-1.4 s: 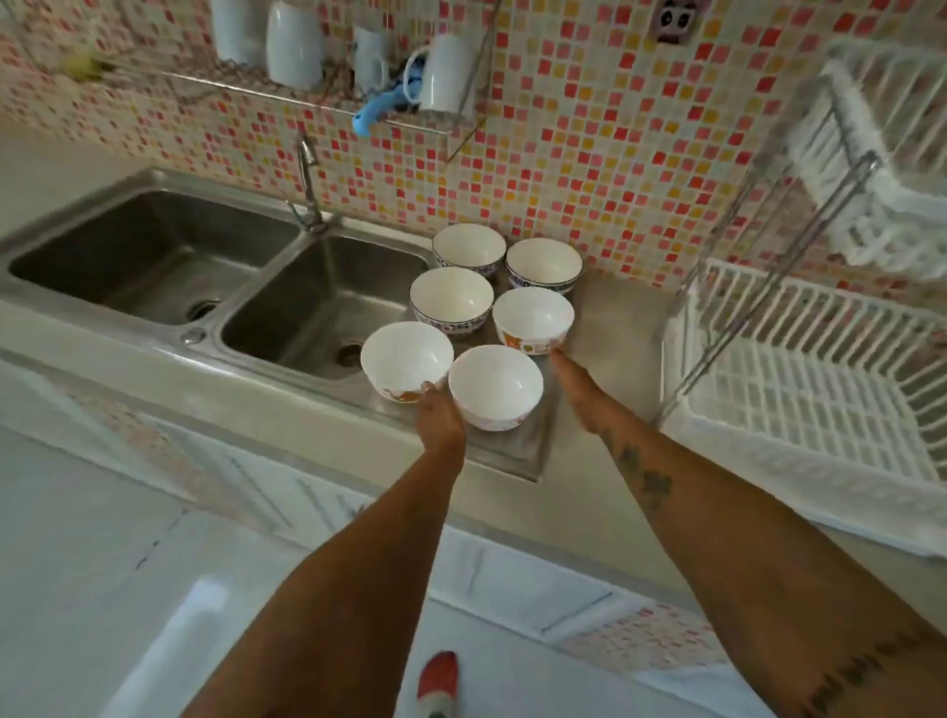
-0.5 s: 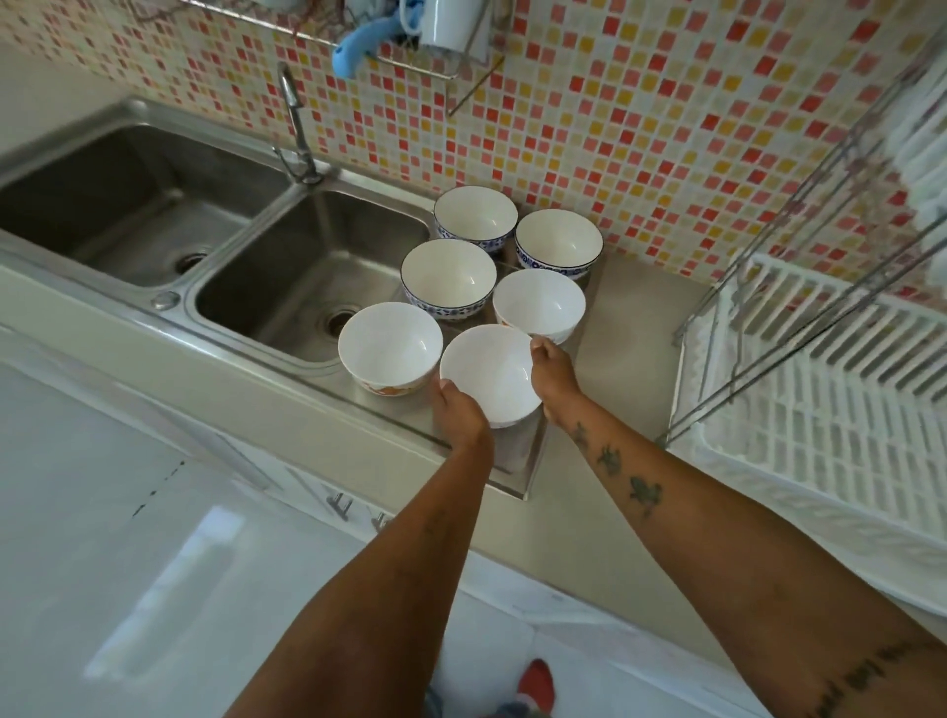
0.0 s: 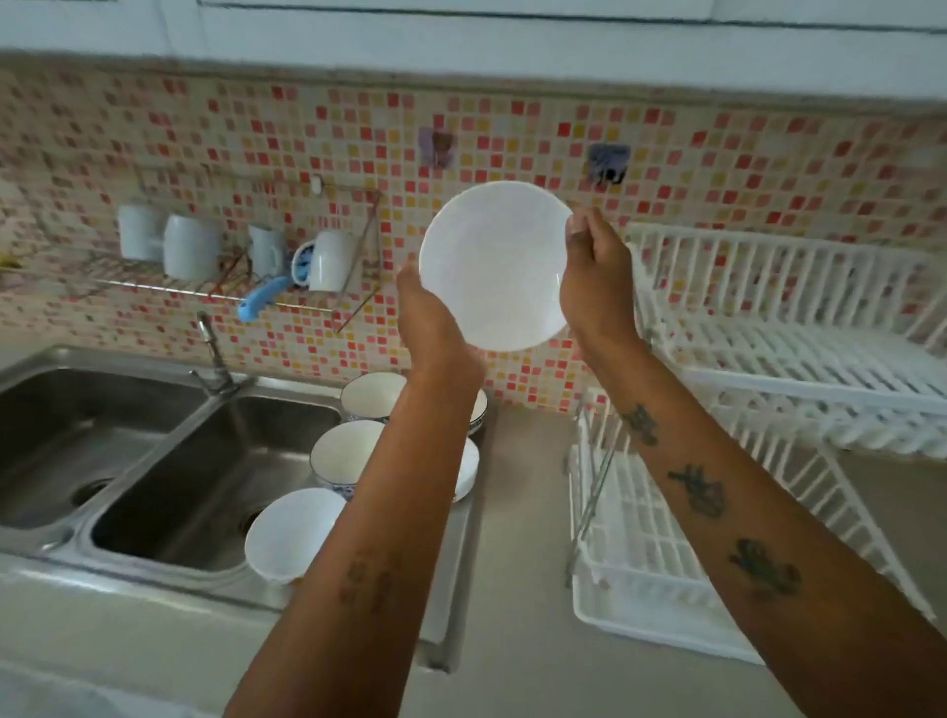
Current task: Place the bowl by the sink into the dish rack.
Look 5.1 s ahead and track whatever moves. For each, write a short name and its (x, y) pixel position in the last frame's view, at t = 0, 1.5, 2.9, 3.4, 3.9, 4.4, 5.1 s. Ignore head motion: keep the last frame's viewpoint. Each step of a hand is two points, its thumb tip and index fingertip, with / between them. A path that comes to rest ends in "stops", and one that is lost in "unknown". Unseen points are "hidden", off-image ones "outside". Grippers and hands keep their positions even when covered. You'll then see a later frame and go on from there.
white bowl with cartoon print: (497, 265) outside hidden hidden hidden (880, 375) (880, 375)
white bowl with orange print: (293, 536) (293, 536) (293, 536) (305, 525) (304, 496) (482, 255) outside
left hand: (423, 261)/(448, 253) outside (261, 429)/(271, 443) (275, 533)/(270, 525) (264, 496)/(267, 493) (425, 244)/(451, 252) outside
right hand: (574, 218)/(539, 225) outside (356, 459)/(364, 458) (334, 524)/(340, 511) (346, 496)/(345, 480) (542, 236)/(545, 215) outside

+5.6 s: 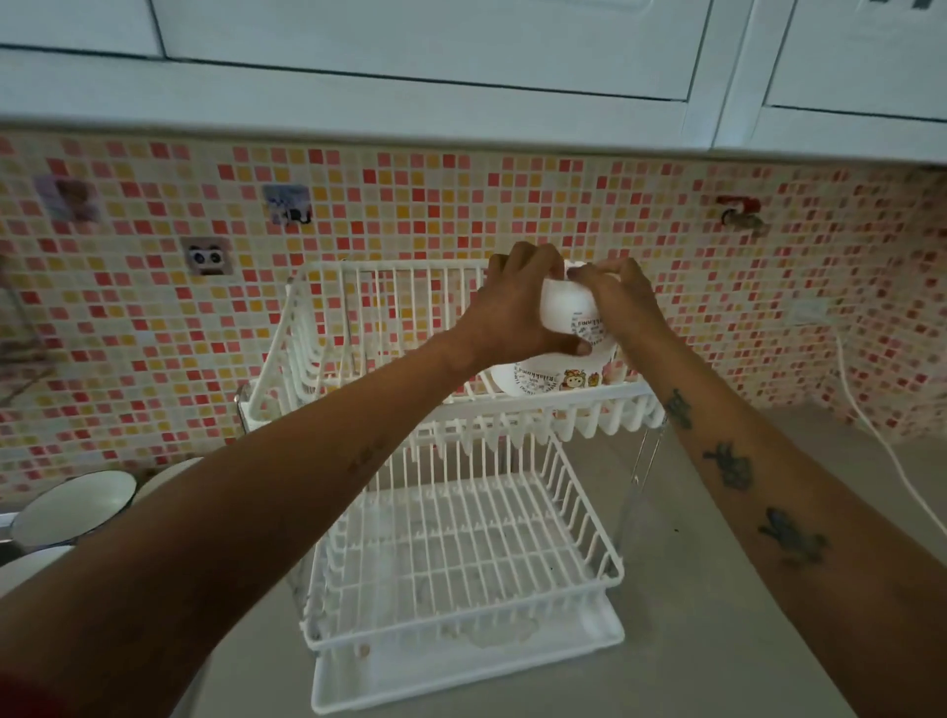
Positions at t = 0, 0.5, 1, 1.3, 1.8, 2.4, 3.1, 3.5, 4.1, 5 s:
white bowl with orange print: (571, 318) (573, 348) (553, 355) (545, 379) stops
white bowl with bear and green print: (159, 573) (159, 573) (159, 573) (159, 573) (159, 573) (150, 579) (158, 572) (21, 447) (337, 241) (556, 334)
left hand: (585, 353)/(556, 277) (566, 390)/(546, 317) (533, 317)/(507, 284) (247, 234)/(248, 263) outside (94, 599)/(116, 622) (119, 586)/(111, 582) outside/(6, 458) (283, 215)/(363, 234) (559, 353)/(541, 289)
right hand: (565, 263)/(584, 266) (565, 316)/(562, 314) (569, 294)/(576, 283) (330, 233)/(325, 241) outside (168, 553)/(187, 543) (198, 555)/(206, 535) (93, 417)/(87, 379) (423, 235)/(423, 196) (570, 281)/(574, 306)

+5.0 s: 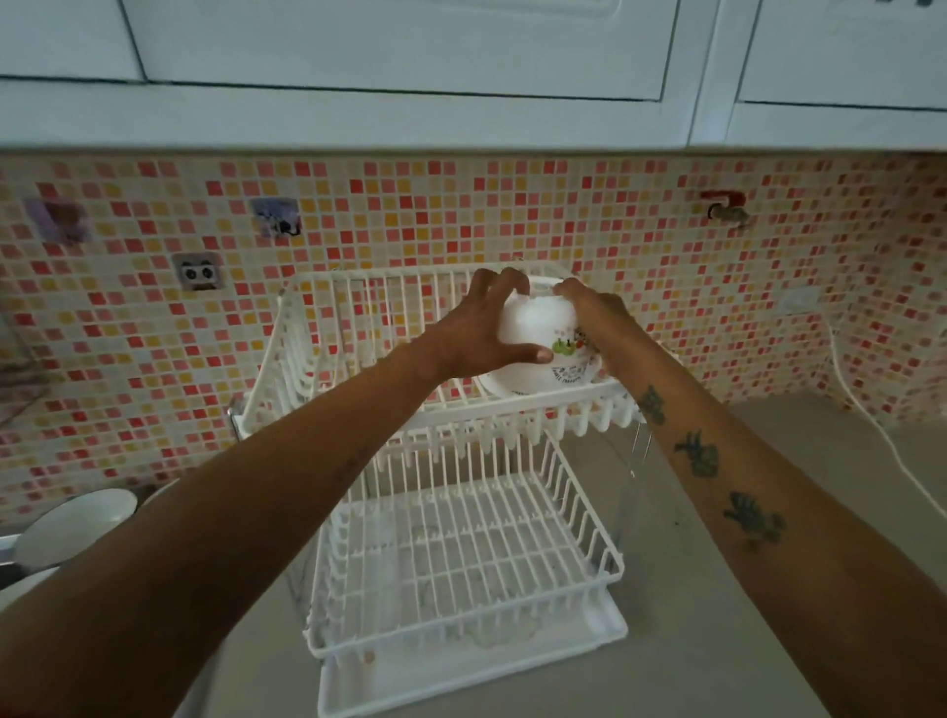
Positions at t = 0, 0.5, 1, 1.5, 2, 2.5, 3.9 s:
white bowl with bear and green print: (543, 335) (543, 338) (517, 333) stops
blue floral patterned bowl: outside outside outside outside outside (27, 627) (126, 290)
left hand: (547, 353)/(527, 290) (544, 366)/(523, 304) (398, 245)/(389, 244) outside outside outside (5, 236)/(117, 254)
right hand: (555, 281)/(562, 306) (553, 299)/(558, 314) (458, 234)/(459, 235) outside (11, 580)/(69, 562) (63, 609)/(93, 589) (222, 263)/(208, 215)

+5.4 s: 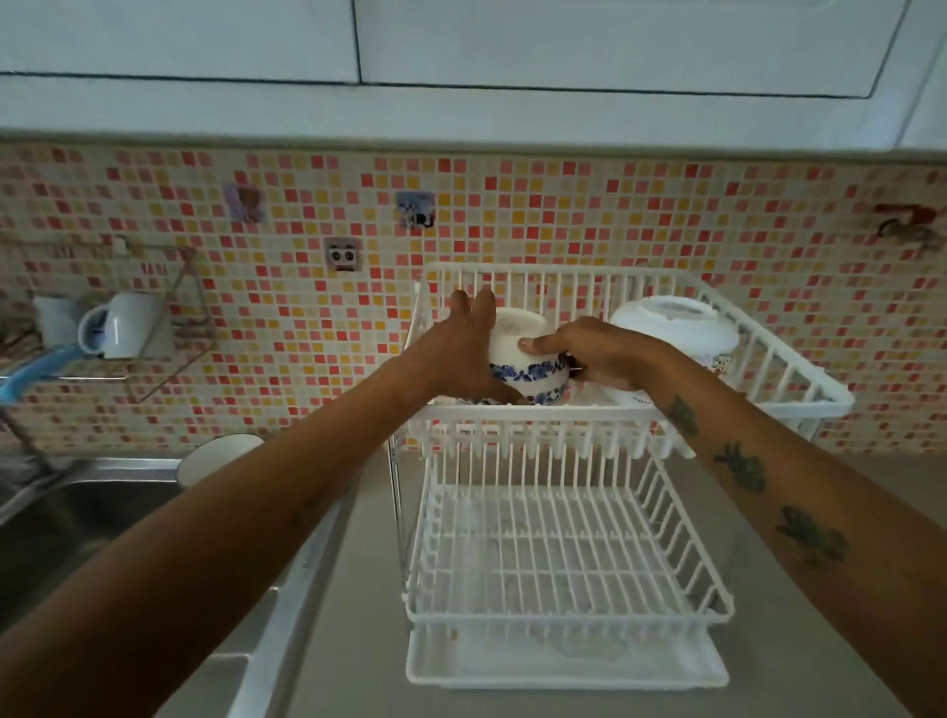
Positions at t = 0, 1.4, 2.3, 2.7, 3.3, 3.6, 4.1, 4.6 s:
blue floral patterned bowl: (522, 357) hidden hidden (497, 376) stops
blue double-band patterned bowl: (302, 461) (302, 461) (302, 441) (266, 347) (348, 257) (455, 248) (527, 278) (523, 325)
left hand: (515, 400)/(490, 310) (234, 454)/(238, 479) (279, 477)/(276, 457) (202, 327)/(261, 353) (255, 226)/(361, 275) (423, 216)/(429, 241) (551, 334)/(482, 247) (537, 376)/(485, 289)
right hand: (516, 348)/(523, 355) (309, 429)/(329, 440) (324, 457)/(336, 441) (308, 375)/(320, 341) (418, 287)/(423, 230) (592, 188)/(511, 258) (539, 216)/(531, 259) (535, 282)/(530, 310)

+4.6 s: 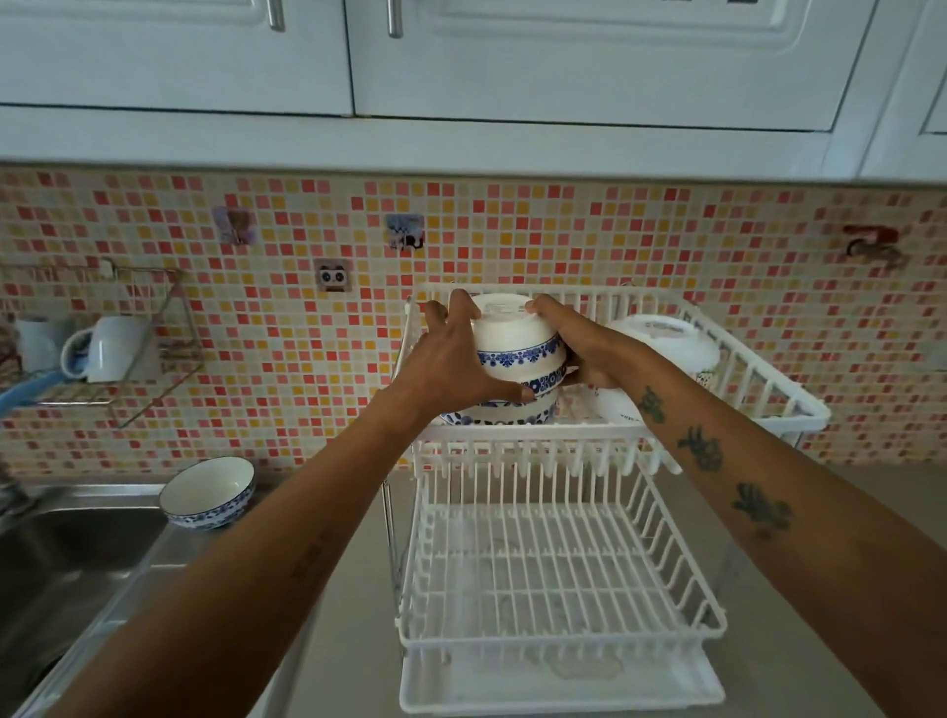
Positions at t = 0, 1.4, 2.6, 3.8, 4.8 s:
blue double-band patterned bowl: (513, 345) (494, 389) stops
blue floral patterned bowl: (207, 493) (207, 493) (214, 491) (291, 308) (501, 317)
left hand: (529, 396)/(476, 311) (131, 366)/(143, 398) (188, 514)/(185, 492) (192, 265)/(302, 303) (534, 361)/(475, 278)
right hand: (524, 303)/(520, 330) (129, 342)/(125, 319) (240, 490)/(256, 479) (354, 281)/(335, 259) (522, 272)/(516, 283)

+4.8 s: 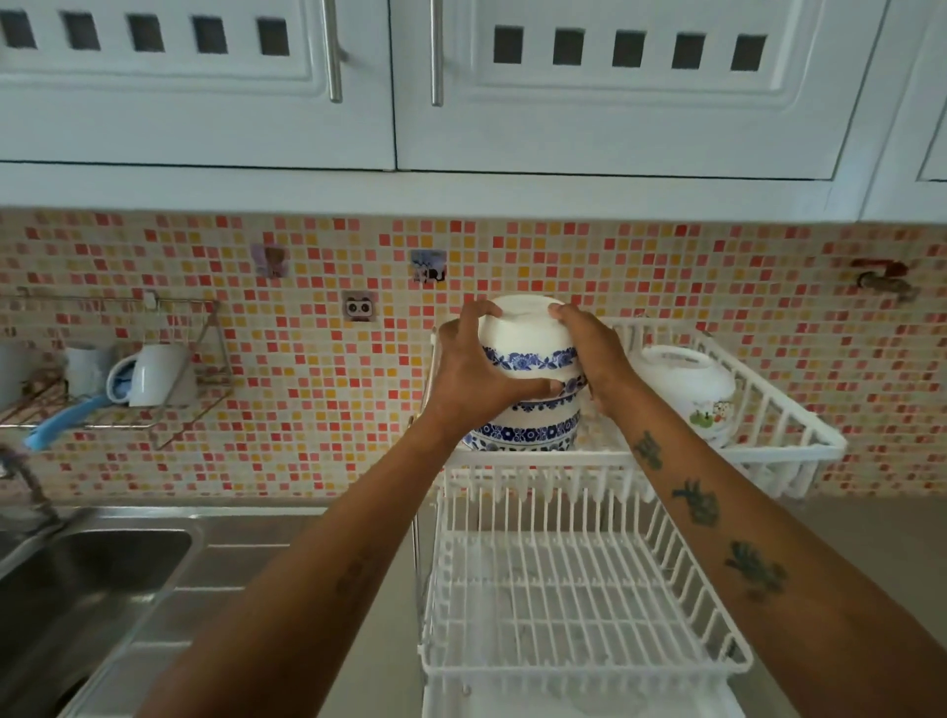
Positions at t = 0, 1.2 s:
blue floral patterned bowl: (525, 348) (523, 372)
left hand: (558, 390)/(501, 312) (541, 410)/(496, 341)
right hand: (545, 307)/(538, 317) (539, 342)/(532, 359)

